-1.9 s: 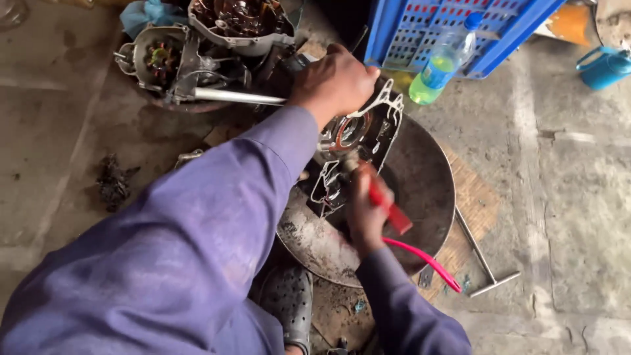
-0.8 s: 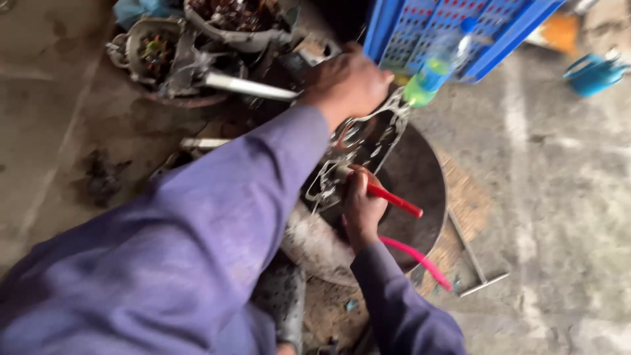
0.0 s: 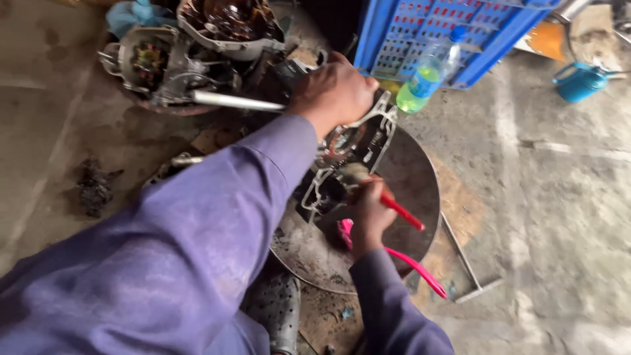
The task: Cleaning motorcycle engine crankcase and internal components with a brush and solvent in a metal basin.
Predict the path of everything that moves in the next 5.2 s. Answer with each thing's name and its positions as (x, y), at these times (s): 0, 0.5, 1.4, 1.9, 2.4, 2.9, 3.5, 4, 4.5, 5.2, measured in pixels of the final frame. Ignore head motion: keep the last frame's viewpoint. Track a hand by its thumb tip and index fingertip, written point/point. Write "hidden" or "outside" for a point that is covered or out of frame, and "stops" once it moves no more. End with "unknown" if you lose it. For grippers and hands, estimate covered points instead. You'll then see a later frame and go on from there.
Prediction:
metal engine crankcase: (340, 143) (339, 140) (339, 144) (343, 142) (345, 140) (349, 146) (358, 150) (343, 148) stops
red-handled round brush: (385, 199) (369, 200) (381, 195) (372, 202) (402, 196) (386, 208) (373, 202) (340, 220) (352, 222) (406, 204)
left hand: (370, 76)/(333, 65) (370, 76)/(328, 64) (368, 74)/(332, 69) (372, 80)/(333, 53) (377, 79)/(338, 61) (391, 88)/(357, 73) (408, 99)/(371, 74) (387, 93)/(344, 63) (379, 90)/(336, 65) (374, 82)/(329, 70)
right hand: (375, 177)/(363, 177) (362, 179)/(347, 188) (364, 173)/(350, 175) (349, 187)/(341, 201) (389, 185)/(392, 202) (368, 206)/(368, 204) (349, 184)/(340, 195) (328, 201)/(333, 193) (334, 203)/(337, 193) (421, 191)/(422, 188)

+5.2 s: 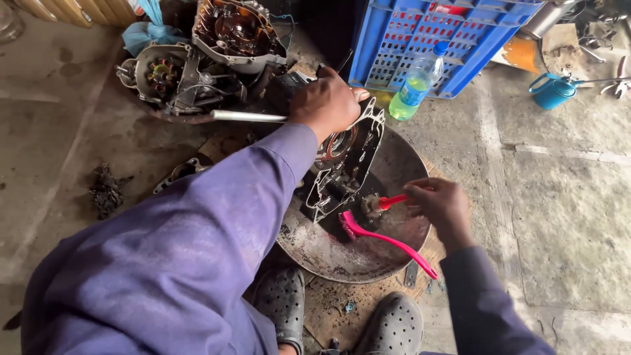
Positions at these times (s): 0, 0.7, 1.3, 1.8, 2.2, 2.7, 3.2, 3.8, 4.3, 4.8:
red-handled round brush: (394, 200) (376, 188) (350, 205) (336, 209) (347, 204) (359, 198) (342, 204) (361, 198) stops
left hand: (361, 87)/(320, 78) (373, 94)/(335, 79) (371, 99)/(333, 82) (373, 98)/(335, 85) (379, 96)/(339, 77) (358, 91)/(321, 82) (363, 92)/(323, 81) (358, 86)/(319, 77) (367, 94)/(325, 85) (379, 100)/(337, 72)
right hand: (408, 188)/(409, 185) (386, 191)/(390, 189) (357, 215)/(350, 216) (343, 211)/(339, 219) (344, 207)/(354, 209) (356, 205)/(358, 197) (341, 202)/(345, 207) (355, 193)/(360, 185) (351, 222)/(355, 222) (348, 198)/(352, 211)

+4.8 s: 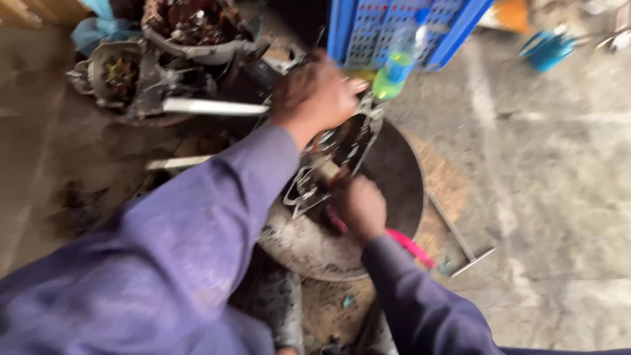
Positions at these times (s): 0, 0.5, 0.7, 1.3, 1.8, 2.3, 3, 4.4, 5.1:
metal engine crankcase: (325, 141) (322, 135) (323, 136) (311, 133) (313, 137) (316, 136) (316, 136) (315, 135) (309, 136)
red-handled round brush: (347, 189) (345, 181) (344, 189) (387, 207) (363, 182) (361, 182) (363, 184) (361, 185) (379, 204)
left hand: (356, 81)/(307, 53) (343, 72)/(297, 58) (347, 75)/(298, 50) (331, 68)/(295, 65) (335, 69)/(294, 65) (338, 79)/(289, 55) (337, 65)/(300, 65) (339, 64)/(296, 57) (327, 65)/(288, 59)
right hand: (337, 188)/(343, 201) (339, 179)/(344, 183) (335, 179)/(339, 183) (361, 198)/(376, 212) (357, 180)/(359, 182) (347, 181)/(350, 186) (350, 171)/(358, 185) (351, 181)/(350, 184) (370, 196)/(374, 199)

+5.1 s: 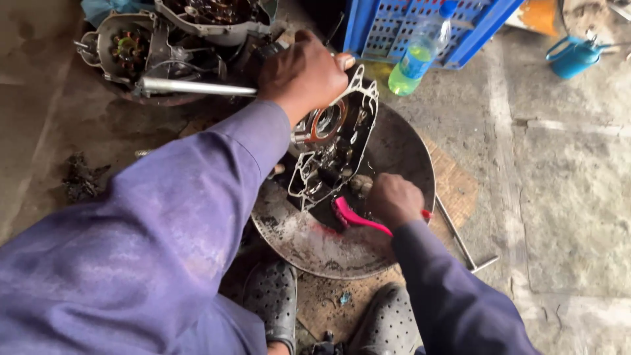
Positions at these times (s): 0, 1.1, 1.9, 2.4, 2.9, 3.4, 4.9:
red-handled round brush: (388, 199) (354, 178) (386, 199) (387, 136) (388, 145) (364, 136) (359, 142)
right hand: (380, 190)/(384, 194) (347, 175)/(344, 175) (375, 193)/(371, 184) (364, 137)/(360, 113) (363, 124)/(368, 133) (345, 128)/(358, 134) (355, 126)/(354, 142)

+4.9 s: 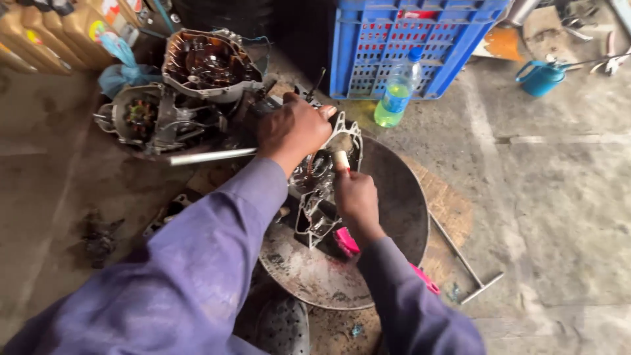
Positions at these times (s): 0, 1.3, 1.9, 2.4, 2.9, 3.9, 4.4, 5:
metal engine crankcase: (312, 166) (315, 164) (311, 164) (318, 157) (324, 164) (327, 165) (324, 176) (327, 166)
red-handled round brush: (346, 179) (352, 201) (377, 224) (328, 199) (345, 190) (349, 184) (366, 173) (356, 186)
left hand: (323, 107)/(288, 107) (331, 104)/(289, 98) (328, 104)/(290, 99) (330, 101)/(294, 101) (354, 108)/(306, 92) (351, 113)/(305, 92) (348, 112)/(302, 89) (345, 111)/(301, 93)
right hand: (340, 166)/(341, 180) (348, 204)/(352, 213) (372, 220)/(379, 230) (317, 185)/(330, 195) (329, 191)/(338, 182) (334, 189)/(340, 179) (355, 183)/(359, 167) (339, 187)/(344, 184)

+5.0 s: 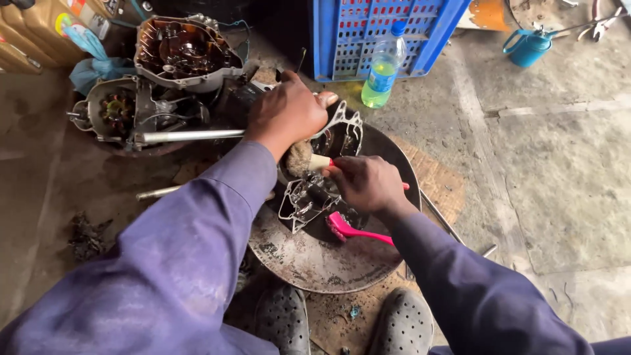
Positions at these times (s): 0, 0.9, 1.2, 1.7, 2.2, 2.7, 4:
red-handled round brush: (344, 169) (349, 179) (353, 178) (344, 185) (348, 178) (358, 170) (347, 154)
left hand: (329, 91)/(283, 73) (343, 93)/(296, 76) (345, 94)/(298, 71) (340, 91)/(292, 64) (341, 93)/(292, 67) (330, 86)/(289, 80) (318, 86)/(273, 79)
right hand: (326, 171)/(332, 167) (333, 179)/(338, 169) (331, 181)/(340, 172) (331, 183)/(336, 174) (319, 176)/(329, 165) (336, 158)/(348, 170) (339, 144)/(339, 164)

